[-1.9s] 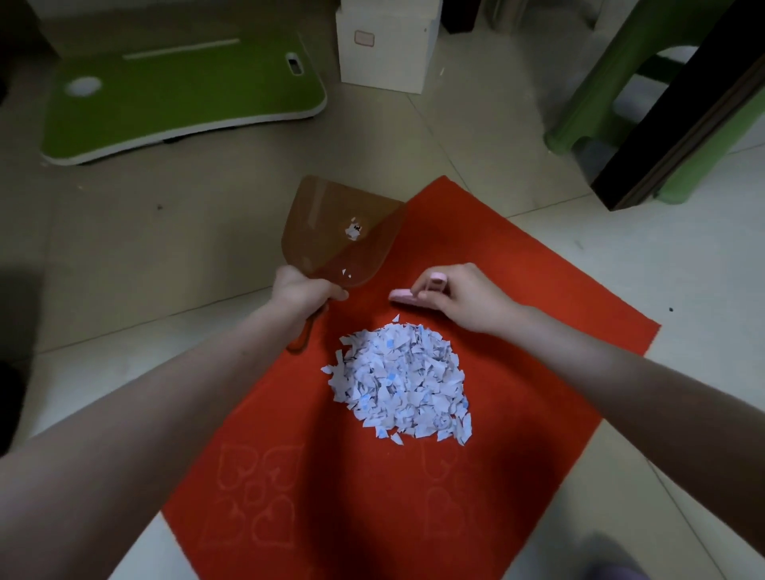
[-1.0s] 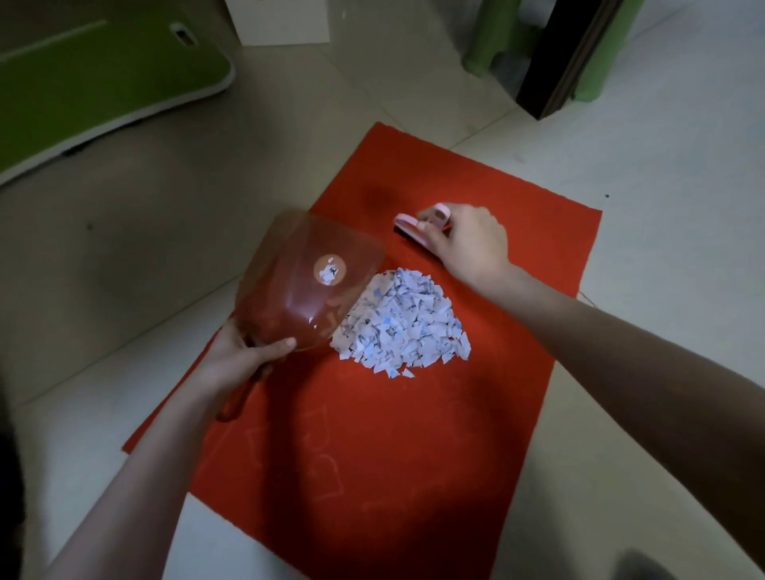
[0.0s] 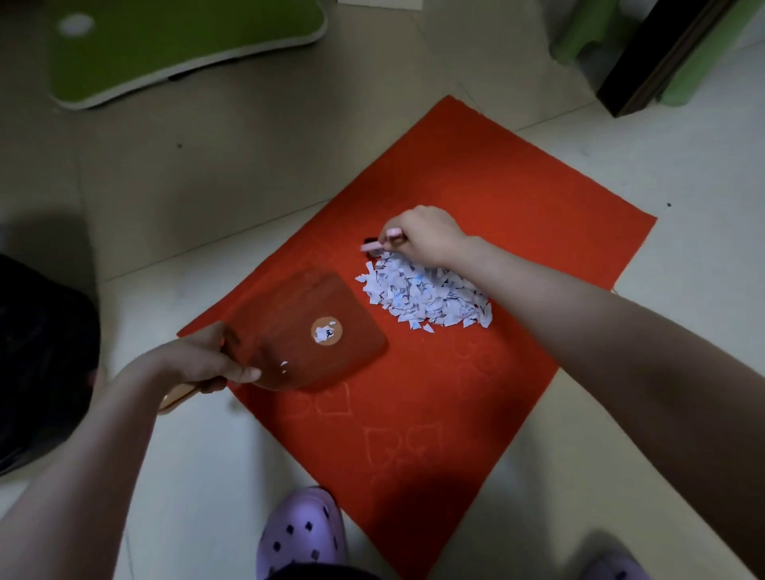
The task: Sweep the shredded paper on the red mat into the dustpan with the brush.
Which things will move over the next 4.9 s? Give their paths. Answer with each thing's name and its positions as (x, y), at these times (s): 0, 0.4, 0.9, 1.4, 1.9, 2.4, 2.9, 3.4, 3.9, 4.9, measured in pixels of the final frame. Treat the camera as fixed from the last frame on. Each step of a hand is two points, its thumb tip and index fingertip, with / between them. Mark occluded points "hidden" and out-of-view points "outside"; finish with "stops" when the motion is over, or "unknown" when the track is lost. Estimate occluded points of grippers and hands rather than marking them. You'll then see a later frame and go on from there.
translucent brown dustpan: (295, 335) (306, 329) (324, 316) (332, 311) (330, 309) (327, 312) (329, 312) (317, 313) stops
small pink hand brush: (382, 243) (408, 234) (442, 225) (372, 276) (494, 245) (441, 260) (360, 289) (460, 225) (388, 273) (421, 237)
pile of shredded white paper: (424, 292) (427, 287) (426, 285) (393, 299) (399, 301) (387, 305) (347, 318) (348, 309) stops
left hand: (259, 387)/(242, 355) (271, 374)/(256, 348) (296, 357)/(279, 328) (302, 356)/(289, 330) (301, 353)/(289, 321) (302, 356)/(286, 318) (311, 364)/(286, 326) (286, 367)/(270, 332) (301, 361)/(278, 327) (293, 363)/(280, 331)
right hand: (391, 242)/(386, 247) (421, 234)/(406, 233) (431, 218)/(443, 235) (374, 277)/(371, 278) (493, 225)/(497, 238) (441, 252)/(444, 268) (364, 285)/(363, 291) (461, 214)/(464, 222) (390, 259)/(389, 269) (426, 234)/(418, 229)

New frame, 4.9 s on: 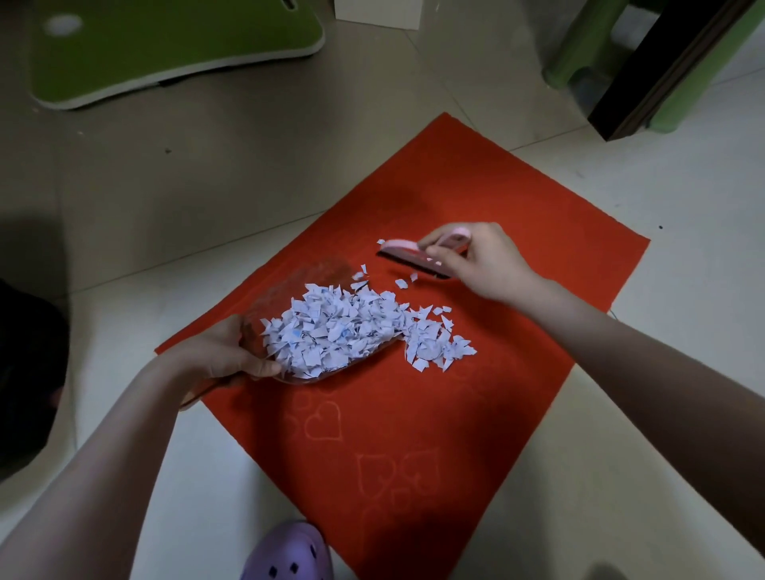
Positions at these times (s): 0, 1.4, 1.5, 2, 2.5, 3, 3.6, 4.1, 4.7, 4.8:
translucent brown dustpan: (311, 326) (297, 352) (296, 353) (314, 345) (320, 338) (328, 336) (300, 289) (310, 267) (276, 306) (276, 311)
small pink hand brush: (421, 252) (466, 324) (448, 326) (411, 292) (421, 276) (363, 312) (450, 248) (440, 244) (425, 231) (405, 222)
pile of shredded white paper: (341, 328) (327, 353) (326, 355) (336, 347) (342, 340) (331, 345) (312, 288) (316, 270) (286, 313) (288, 316)
left hand: (281, 383)/(268, 347) (259, 423)/(248, 368) (263, 417)/(249, 366) (271, 400)/(260, 356) (282, 391)/(269, 349) (295, 385)/(280, 351) (281, 372)/(269, 327) (293, 340)/(281, 297) (246, 369)/(236, 345) (248, 373)/(240, 346)
right hand: (426, 248)/(418, 243) (460, 301)/(465, 307) (440, 314)/(445, 316) (414, 257)/(418, 272) (411, 264)/(429, 290) (367, 298)/(361, 303) (477, 230)/(469, 228) (450, 234)/(443, 230) (431, 225)/(424, 220) (411, 217)/(403, 212)

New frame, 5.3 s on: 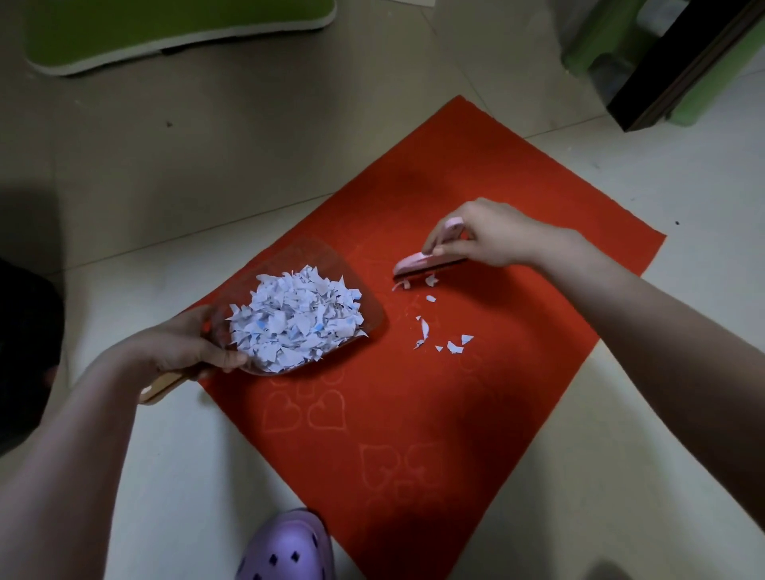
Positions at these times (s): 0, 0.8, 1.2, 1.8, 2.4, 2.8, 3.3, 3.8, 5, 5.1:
translucent brown dustpan: (287, 313) (303, 316) (303, 318) (308, 321) (308, 321) (308, 325) (294, 315) (292, 314) (302, 316) (305, 315)
small pink hand brush: (430, 257) (463, 233) (461, 282) (461, 278) (475, 278) (472, 305) (458, 352) (463, 319) (464, 309) (489, 292)
pile of shredded white paper: (296, 318) (312, 321) (312, 323) (318, 328) (317, 327) (317, 332) (302, 321) (301, 321) (311, 322) (313, 322)
left hand: (248, 371)/(247, 330) (266, 386)/(264, 328) (262, 391)/(259, 331) (268, 384)/(261, 334) (264, 385)/(259, 337) (271, 390)/(263, 341) (255, 393)/(255, 341) (252, 380)/(252, 333) (260, 387)/(267, 329) (265, 379)/(267, 326)
right hand: (435, 253)/(424, 252) (474, 236)/(465, 230) (469, 280)/(460, 279) (468, 269)/(460, 268) (485, 257)/(474, 259) (481, 279)/(477, 292) (456, 333)/(450, 340) (467, 298)/(461, 302) (476, 277)/(476, 295) (502, 262)/(495, 279)

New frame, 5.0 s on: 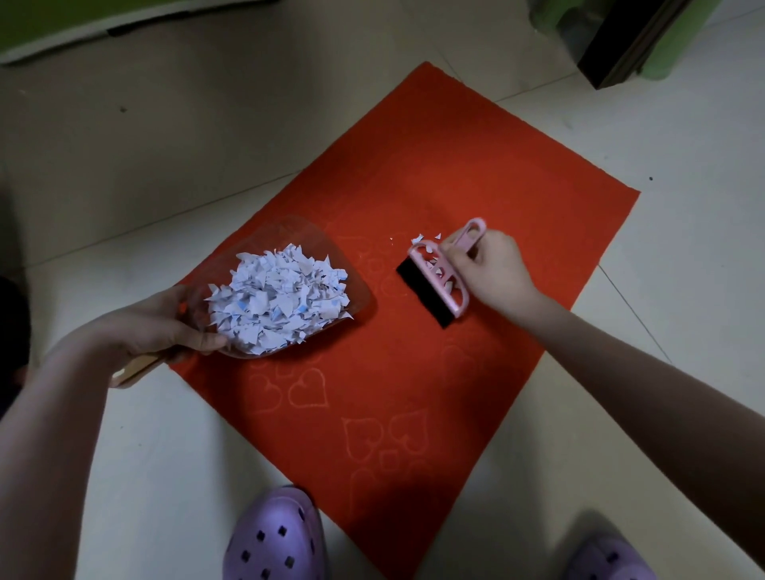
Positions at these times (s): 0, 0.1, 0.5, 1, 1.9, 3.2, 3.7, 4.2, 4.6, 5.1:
translucent brown dustpan: (269, 293) (273, 293) (287, 292) (276, 291) (311, 292) (329, 294) (325, 300) (336, 299) (346, 297) (360, 300)
small pink hand brush: (436, 276) (460, 257) (438, 271) (453, 266) (430, 245) (447, 197) (452, 252) (423, 236) (517, 209) (471, 248)
pile of shredded white paper: (279, 299) (283, 299) (296, 298) (285, 297) (319, 298) (335, 301) (332, 306) (344, 305) (353, 303) (366, 305)
left hand: (226, 365)/(237, 311) (233, 358)/(238, 308) (246, 352)/(239, 309) (232, 351)/(233, 304) (279, 348)/(262, 309) (288, 358)/(278, 301) (282, 368)/(279, 309) unknown
right hand: (445, 243)/(448, 261) (470, 225)/(465, 243) (445, 238)/(452, 257) (462, 234)/(462, 252) (447, 213)/(449, 237) (455, 200)/(444, 197) (464, 248)/(449, 253) (442, 240)/(421, 242) (524, 215)/(512, 209) (473, 239)/(479, 267)

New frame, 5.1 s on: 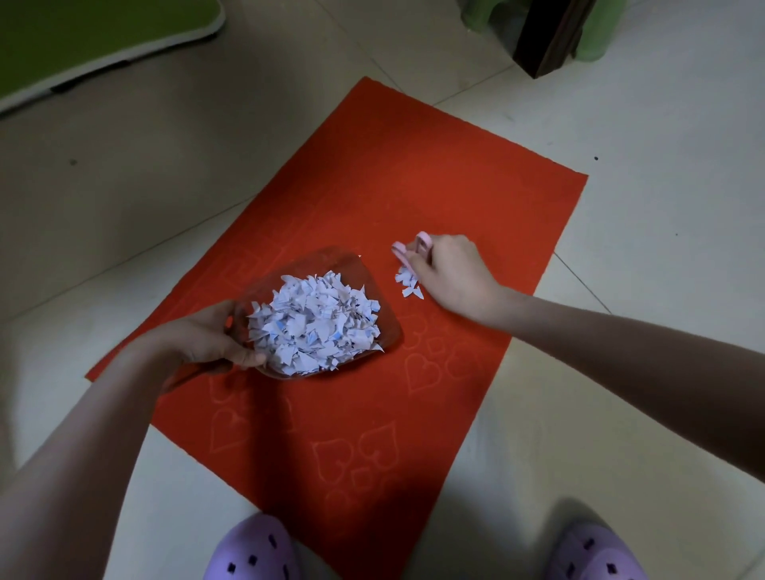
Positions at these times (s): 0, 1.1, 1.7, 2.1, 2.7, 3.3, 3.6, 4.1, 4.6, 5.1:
translucent brown dustpan: (307, 319) (282, 325) (265, 318) (257, 322) (246, 320) (211, 287) (210, 290) (226, 294) (230, 294) (241, 293)
small pink hand brush: (409, 254) (399, 237) (353, 240) (353, 231) (470, 223) (353, 388) (374, 274) (397, 278) (381, 268) (374, 288)
pile of shredded white paper: (314, 323) (291, 329) (274, 322) (266, 325) (255, 324) (220, 292) (219, 293) (235, 298) (239, 299) (250, 298)
left hand: (272, 378)/(262, 322) (249, 385)/(237, 338) (234, 377)/(219, 342) (230, 393)/(212, 347) (207, 397)/(198, 348) (196, 351)/(163, 345) (192, 352)/(163, 341) (203, 354)/(178, 342) (206, 354)/(189, 342) (217, 353)/(203, 341)
right hand: (407, 244)/(420, 271) (413, 209)/(399, 212) (363, 213)/(353, 214) (348, 216)/(361, 237) (460, 212)/(478, 239) (343, 378)/(337, 377) (364, 270)/(381, 277) (385, 253)/(391, 264) (378, 258)/(380, 264) (367, 286)/(380, 286)

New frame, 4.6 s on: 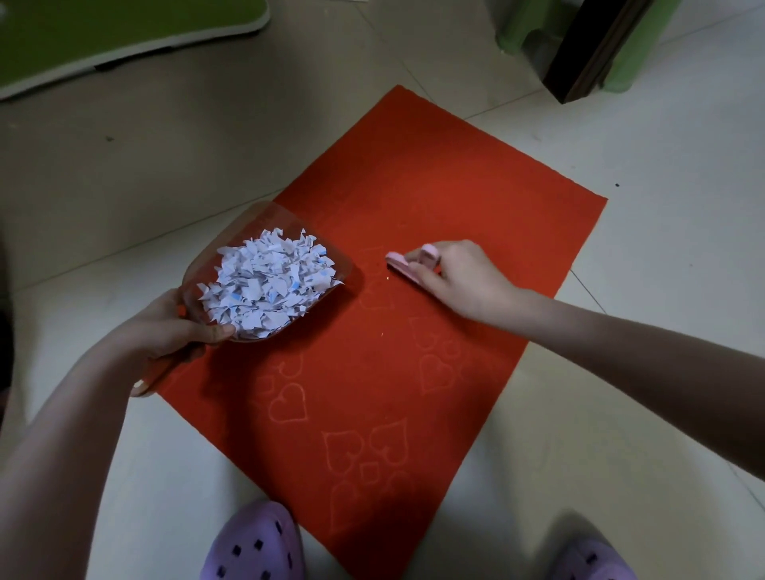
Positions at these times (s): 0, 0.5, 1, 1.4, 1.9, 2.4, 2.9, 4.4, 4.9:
translucent brown dustpan: (261, 277) (271, 278) (273, 284) (276, 280) (282, 283) (298, 279) (308, 281) (336, 297) (339, 294)
small pink hand brush: (410, 267) (404, 284) (406, 323) (416, 338) (419, 306) (426, 225) (449, 235) (426, 236) (409, 237)
pile of shredded white paper: (269, 283) (279, 284) (281, 289) (284, 286) (289, 289) (305, 285) (314, 288) (343, 302) (344, 300)
left hand: (232, 334)/(218, 320) (243, 334)/(230, 321) (246, 339)/(235, 321) (248, 338)/(235, 324) (252, 340)/(241, 316) (269, 333)/(243, 302) (280, 338)/(254, 304) (297, 337)/(290, 309) (310, 345)/(291, 306)
right hand: (409, 257)/(409, 263) (402, 281)/(407, 284) (426, 342)/(399, 330) (422, 347)/(419, 357) (423, 314)/(414, 312) (422, 214)/(427, 224) (454, 200)/(468, 227) (423, 216)/(423, 223) (406, 234)/(416, 247)

